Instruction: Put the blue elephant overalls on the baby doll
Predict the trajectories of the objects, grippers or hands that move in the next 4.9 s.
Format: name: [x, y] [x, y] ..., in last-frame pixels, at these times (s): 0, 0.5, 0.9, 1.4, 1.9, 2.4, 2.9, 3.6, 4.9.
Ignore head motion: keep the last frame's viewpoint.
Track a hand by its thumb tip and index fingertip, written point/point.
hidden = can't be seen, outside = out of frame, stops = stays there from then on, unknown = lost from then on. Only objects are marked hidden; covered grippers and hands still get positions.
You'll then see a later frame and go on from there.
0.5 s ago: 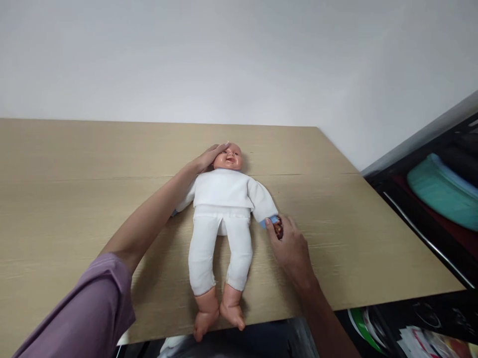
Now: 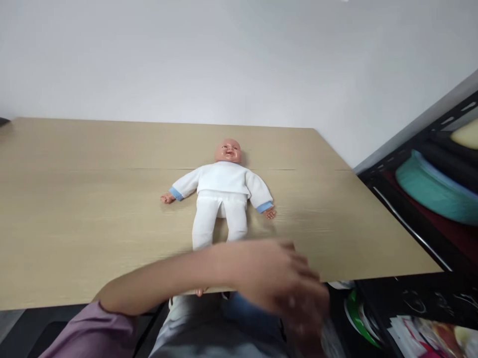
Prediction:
blue elephant overalls: [250, 314] [265, 304] outside [280, 341] [252, 316] [245, 274] [226, 275] [214, 266] [219, 341]
left hand: [314, 320]/[310, 313] outside outside/[257, 308] [253, 347]/[241, 311] [247, 342]/[258, 349] [223, 279]/[216, 251] [207, 268]/[202, 271] [193, 273]/[188, 243] [195, 325]/[219, 285]

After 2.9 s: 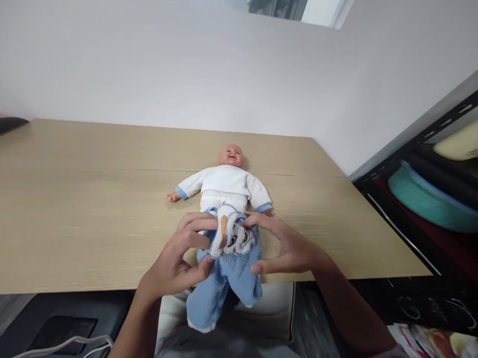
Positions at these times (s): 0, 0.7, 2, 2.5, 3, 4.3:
blue elephant overalls: [228, 263] [218, 255] [221, 321] [219, 340] [215, 317] [223, 289]
left hand: [212, 253]/[208, 255] [201, 253]/[196, 231] [199, 306]/[220, 275] outside/[218, 345] [198, 333]/[203, 299] [202, 256]/[206, 242]
right hand: [249, 274]/[242, 229] [229, 245]/[249, 225] [222, 334]/[221, 308] outside/[199, 331] [195, 325]/[199, 280] [224, 264]/[214, 227]

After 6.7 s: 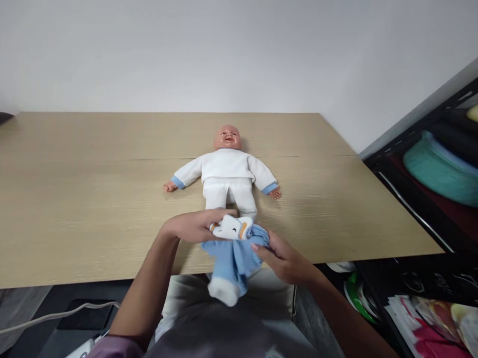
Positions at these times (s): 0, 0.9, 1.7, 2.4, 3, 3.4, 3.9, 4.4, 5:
blue elephant overalls: [235, 254] [238, 234] [240, 235] [261, 237] [258, 223] [257, 222] [250, 216] [243, 217] [245, 216]
left hand: [234, 243]/[237, 232] [237, 227]/[244, 215] [234, 252]/[248, 230] [250, 237]/[260, 216] [250, 220]/[264, 201] [250, 221]/[264, 199] [247, 217]/[257, 198] [240, 224]/[254, 193] [242, 228]/[252, 193]
right hand: [249, 247]/[238, 230] [251, 233]/[247, 232] [251, 235]/[245, 228] [256, 247]/[266, 225] [259, 231]/[266, 216] [259, 233]/[269, 217] [260, 225]/[258, 217] [255, 228]/[260, 219] [255, 228]/[255, 210]

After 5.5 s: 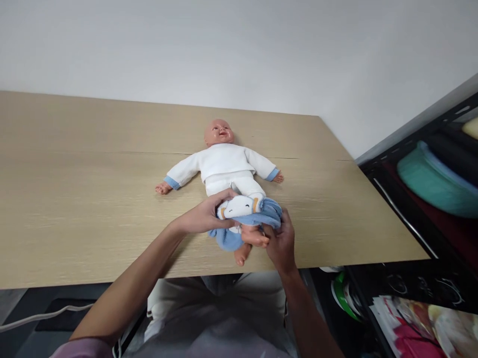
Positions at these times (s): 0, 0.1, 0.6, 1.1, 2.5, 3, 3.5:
baby doll in white clothes: [228, 172] [228, 173] [224, 171] [224, 171] [224, 171] [219, 159] [218, 162]
blue elephant overalls: [246, 218] [246, 220] [248, 215] [229, 207] [227, 187] [226, 188] [226, 192]
left hand: [241, 225]/[243, 208] [244, 224]/[245, 211] [254, 213]/[246, 208] [208, 208]/[214, 203] [192, 197]/[204, 186] [205, 180]/[209, 182] [199, 174]/[205, 174]
right hand: [263, 219]/[266, 209] [268, 217]/[266, 211] [260, 198]/[253, 196] [249, 193]/[245, 187] [251, 198]/[248, 181] unknown

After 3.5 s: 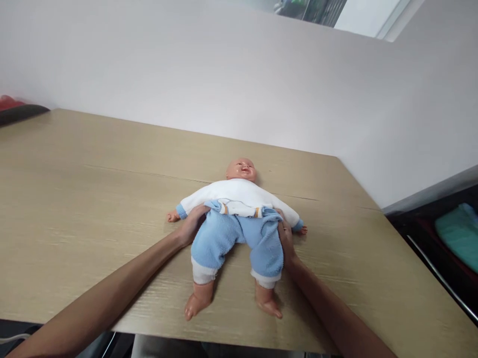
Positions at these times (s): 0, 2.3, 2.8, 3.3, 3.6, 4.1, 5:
baby doll in white clothes: [240, 205] hidden [231, 198] [240, 205] [237, 212] [237, 212] [233, 213]
blue elephant overalls: [239, 231] hidden [228, 211] [240, 218] [237, 224] [235, 226] [231, 228]

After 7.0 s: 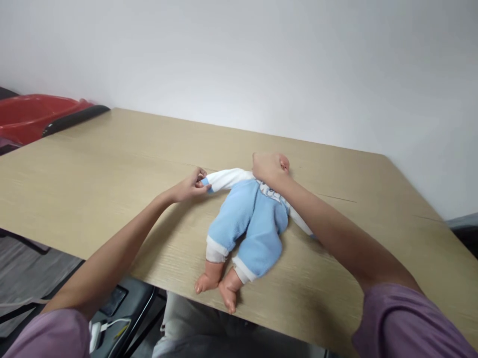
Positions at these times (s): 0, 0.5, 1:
left hand: [213, 189]/[206, 180] [220, 188]/[215, 183] [215, 182]/[201, 182]

